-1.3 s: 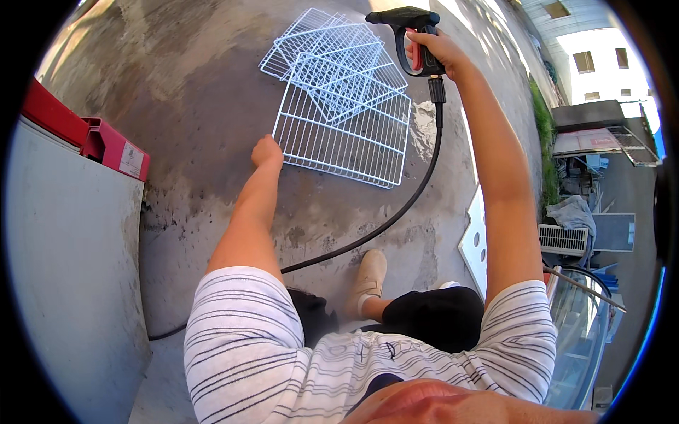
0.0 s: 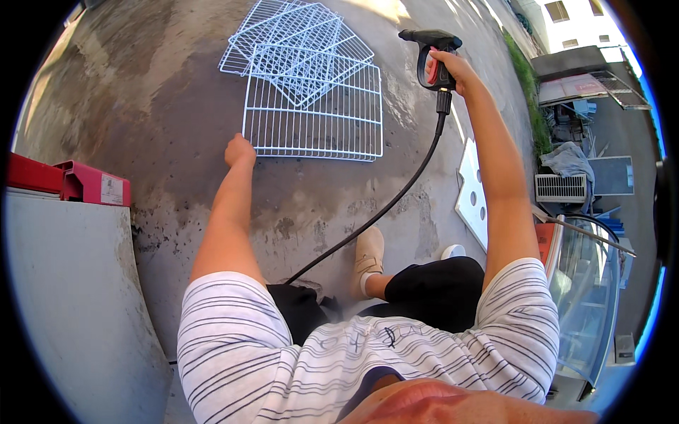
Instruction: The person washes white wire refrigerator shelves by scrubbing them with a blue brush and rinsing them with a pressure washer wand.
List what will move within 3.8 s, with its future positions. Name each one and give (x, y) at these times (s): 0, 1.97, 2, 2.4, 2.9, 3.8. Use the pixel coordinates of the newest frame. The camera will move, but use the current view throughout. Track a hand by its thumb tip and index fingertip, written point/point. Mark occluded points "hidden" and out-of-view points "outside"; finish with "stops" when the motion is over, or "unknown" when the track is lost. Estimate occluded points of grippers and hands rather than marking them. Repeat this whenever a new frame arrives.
black pressure washer gun with hose: (437, 45) (315, 61) (317, 58) (333, 64) (301, 115) (337, 162)
left hand: (243, 143)/(241, 142) (252, 143)/(246, 144) (253, 143)/(248, 143) (249, 138)/(248, 141) (226, 143)/(229, 146) (243, 127)/(235, 121)
right hand: (426, 51)/(427, 59) (321, 82)/(326, 76) (324, 81)/(329, 75) (335, 93)/(340, 84) (316, 139)/(316, 116) (357, 184)/(345, 143)

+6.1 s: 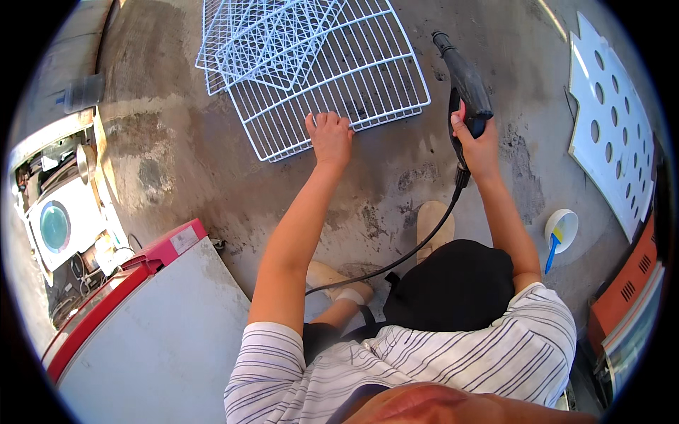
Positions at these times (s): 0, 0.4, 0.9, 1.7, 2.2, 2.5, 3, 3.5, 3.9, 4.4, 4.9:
black pressure washer gun with hose: (470, 90) (490, 96) (499, 100) (492, 97) (429, 64) (364, 53) (353, 28) (320, 13) (242, 61) (213, 96) (236, 137)
white wire refrigerator shelf: (321, 79) (319, 72) outside (279, 27) (295, 51) (298, 44) (306, 36) (303, 33) (295, 33) stops
left hand: (352, 133)/(347, 124) (347, 136)/(339, 125) outside (247, 60)/(267, 45) (275, 112)/(284, 122) (252, 115)/(251, 117) (266, 110)/(256, 111) (269, 108)/(267, 107) (270, 104)/(271, 104) (268, 104)/(272, 103) (264, 105)/(272, 101)
right hand: (455, 117)/(465, 107) (471, 121)/(479, 115) (479, 129)/(489, 120) (475, 133)/(483, 120) (432, 110)/(446, 61) (387, 86)/(378, 24) (380, 58)/(363, 1) (354, 57)/(334, 3) (275, 84)/(247, 42) (248, 124)/(223, 83) (262, 162)/(238, 118)

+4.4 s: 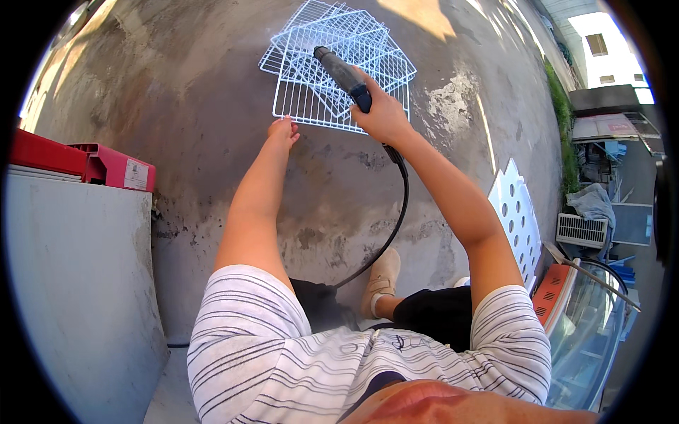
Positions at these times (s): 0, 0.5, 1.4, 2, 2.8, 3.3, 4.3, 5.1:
black pressure washer gun with hose: (345, 77) (337, 115) (355, 111) (403, 108) (443, 121) (391, 91) (357, 73) (349, 101)
left hand: (287, 116)/(288, 118) (284, 114)/(289, 116) (260, 107)/(277, 116) (290, 111)/(290, 113) (288, 113)/(285, 112) (274, 110)/(287, 111) (289, 108)/(288, 110) (278, 112)/(281, 115)
right hand: (353, 116)/(354, 77) (350, 146)/(347, 106) (361, 131)/(365, 129) (405, 131)/(407, 127) (438, 144)/(442, 139) (394, 123)/(399, 116) (359, 115)/(369, 100) (357, 125)/(364, 111)

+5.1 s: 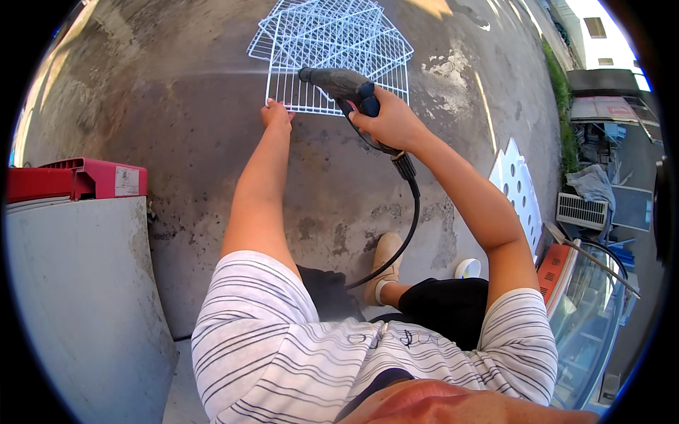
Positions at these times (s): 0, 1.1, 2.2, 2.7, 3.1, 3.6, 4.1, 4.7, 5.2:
black pressure washer gun with hose: (346, 86) (444, 96) (328, 58) (306, 92) (312, 104) (383, 96) (450, 127) (464, 149) (487, 125)
white wire refrigerator shelf: (337, 66) (338, 75) (337, 71) (340, 70) (341, 68) (338, 73) (336, 79) (328, 86) (338, 126)
left hand: (270, 99)/(274, 101) (270, 103)/(270, 102) (274, 110)/(289, 113) (256, 122)/(287, 118) (256, 120)/(289, 123) (273, 108)/(289, 115) (300, 113)/(302, 121) (316, 106)/(317, 105) (319, 171)/(317, 155)
right hand: (355, 112)/(362, 96) (448, 109)/(450, 107) (342, 79)/(349, 70) (322, 117)/(326, 104) (328, 125)/(334, 115) (390, 132)/(396, 119) (439, 149)/(444, 141) (455, 155)/(455, 150) (477, 136)/(474, 131)

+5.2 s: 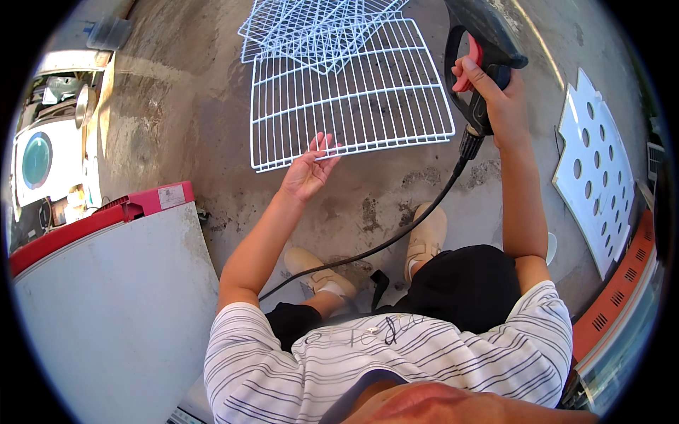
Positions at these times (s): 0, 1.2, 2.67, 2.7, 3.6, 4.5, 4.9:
black pressure washer gun with hose: (486, 40) (438, 19) (476, 68) (477, 69) (461, 65) (453, 89) (450, 90)
white wire refrigerator shelf: (345, 95) (167, 198) (179, 187) stops
white wire refrigerator shelf: (318, 23) (318, 23) (332, 7) (333, 2) (323, 34) (335, 42) (337, 44)
left hand: (322, 149)/(322, 132) (186, 240)/(174, 233) (317, 60)/(327, 49) (319, 52)/(330, 41) (271, 97)/(278, 92) (319, 101)/(325, 98) (320, 99)/(326, 96)
right hand: (471, 61)/(474, 55) (439, 57)/(436, 46) (466, 95)/(470, 92) (466, 95)/(470, 92) (453, 104)/(470, 69) (450, 117)/(457, 111) (449, 115)/(454, 114)

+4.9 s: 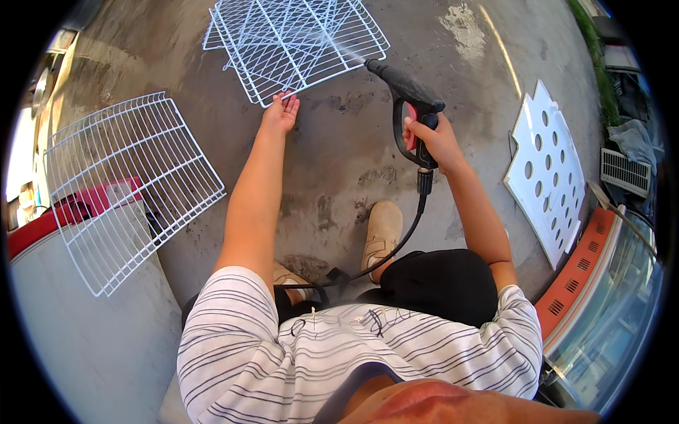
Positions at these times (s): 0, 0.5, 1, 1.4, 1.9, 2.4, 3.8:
black pressure washer gun with hose: (413, 91) (354, 101) (321, 120) (305, 110) (267, 118) (242, 97) outside
white wire refrigerator shelf: (297, 40) (298, 40) (290, 40) (290, 39) (282, 37) (275, 32) (272, 34)
left hand: (274, 96)/(281, 93) (292, 107)/(281, 92) (290, 99)/(287, 93) (301, 103)/(292, 90) (302, 91)/(301, 86) (294, 88)/(298, 86) (280, 95)/(271, 94)
right hand: (410, 115)/(414, 114) (363, 135)/(368, 125) (339, 155)/(329, 106) (329, 143)/(310, 93) (305, 142)/(269, 100) (287, 123)/(241, 81) outside

